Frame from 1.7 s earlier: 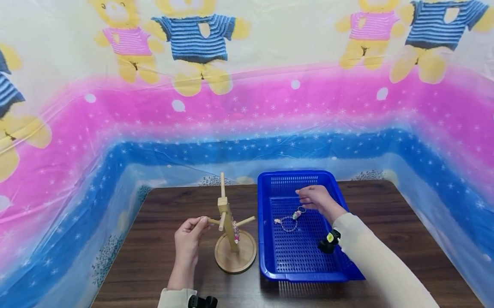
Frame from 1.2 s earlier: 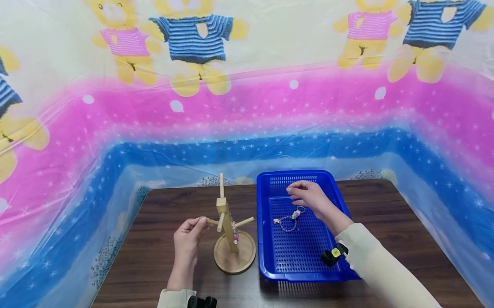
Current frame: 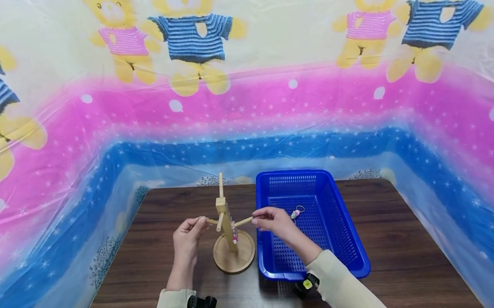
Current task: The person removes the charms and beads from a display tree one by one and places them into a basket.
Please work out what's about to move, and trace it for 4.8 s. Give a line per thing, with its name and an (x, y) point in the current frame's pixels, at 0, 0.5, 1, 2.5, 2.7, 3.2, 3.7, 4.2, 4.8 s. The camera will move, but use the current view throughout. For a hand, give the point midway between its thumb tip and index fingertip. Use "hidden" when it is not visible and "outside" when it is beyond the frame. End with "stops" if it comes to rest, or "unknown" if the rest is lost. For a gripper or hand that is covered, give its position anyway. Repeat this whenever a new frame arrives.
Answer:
left hand: (202, 215) (202, 216) (203, 212) (216, 201) (218, 201) (222, 201) (221, 198) (206, 204) (199, 198)
right hand: (248, 214) (247, 215) (247, 218) (235, 240) (233, 241) (228, 242) stops

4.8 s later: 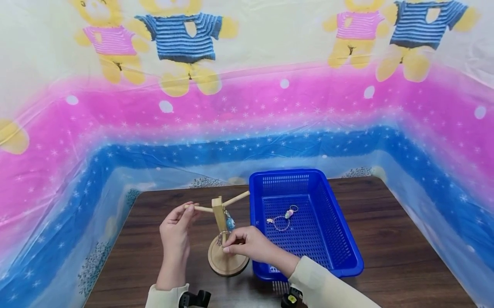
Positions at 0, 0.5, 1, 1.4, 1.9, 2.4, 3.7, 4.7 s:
right hand: (221, 244) (220, 245) (220, 244) (225, 233) (226, 233) (226, 232) (222, 232) (220, 239)

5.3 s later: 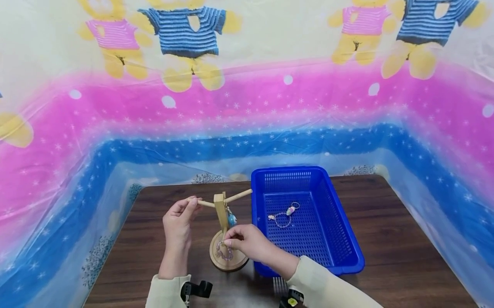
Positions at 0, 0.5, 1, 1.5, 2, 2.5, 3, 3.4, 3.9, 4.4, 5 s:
pink-purple bead bracelet: (224, 249) (224, 251) (227, 253) (251, 231) (267, 223) (274, 225) (281, 237) (286, 247) stops
right hand: (221, 239) (222, 240) (225, 240) (247, 219) (262, 211) (270, 215) (274, 226) (278, 235) (280, 232) stops

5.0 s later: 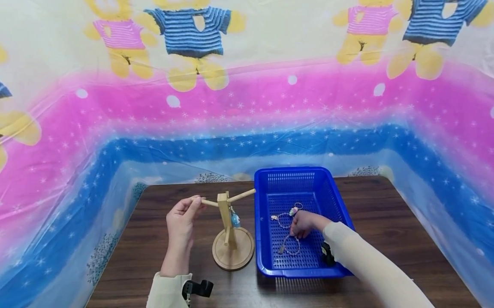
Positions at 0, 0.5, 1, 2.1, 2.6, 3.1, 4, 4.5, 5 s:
left hand: (198, 195) (198, 195) (198, 195) (198, 195) (198, 195) (198, 195) (198, 189) (201, 184) (202, 180)
right hand: (285, 231) (285, 231) (282, 228) (258, 191) (252, 188) (248, 188) (247, 193) (245, 197) (239, 201)

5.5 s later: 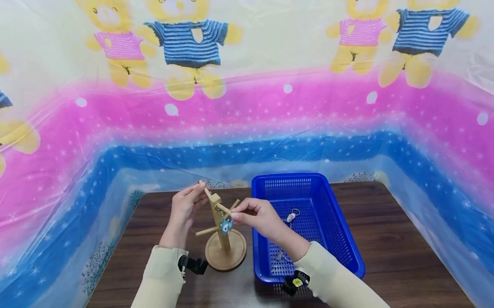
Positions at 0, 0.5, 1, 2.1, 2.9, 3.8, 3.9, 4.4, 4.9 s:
left hand: (203, 183) (212, 180) (220, 178) (197, 200) (201, 213) stops
right hand: (229, 211) (221, 216) (216, 217) (215, 218) (215, 218) (220, 213) (223, 211) (226, 206) (222, 203)

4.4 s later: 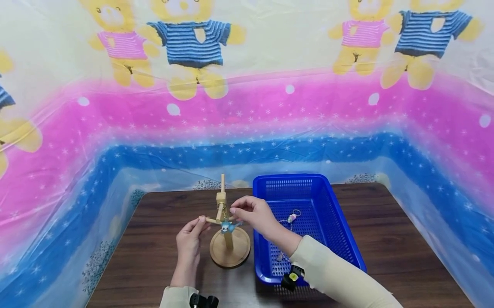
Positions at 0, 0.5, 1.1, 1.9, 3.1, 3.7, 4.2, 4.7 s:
blue charm keychain: (227, 227) (227, 227) (226, 226) (226, 226) (225, 232) (223, 237) (223, 241) (223, 245)
right hand: (228, 206) (224, 204) (223, 203) (222, 204) (220, 209) (219, 213) (219, 216) (218, 218)

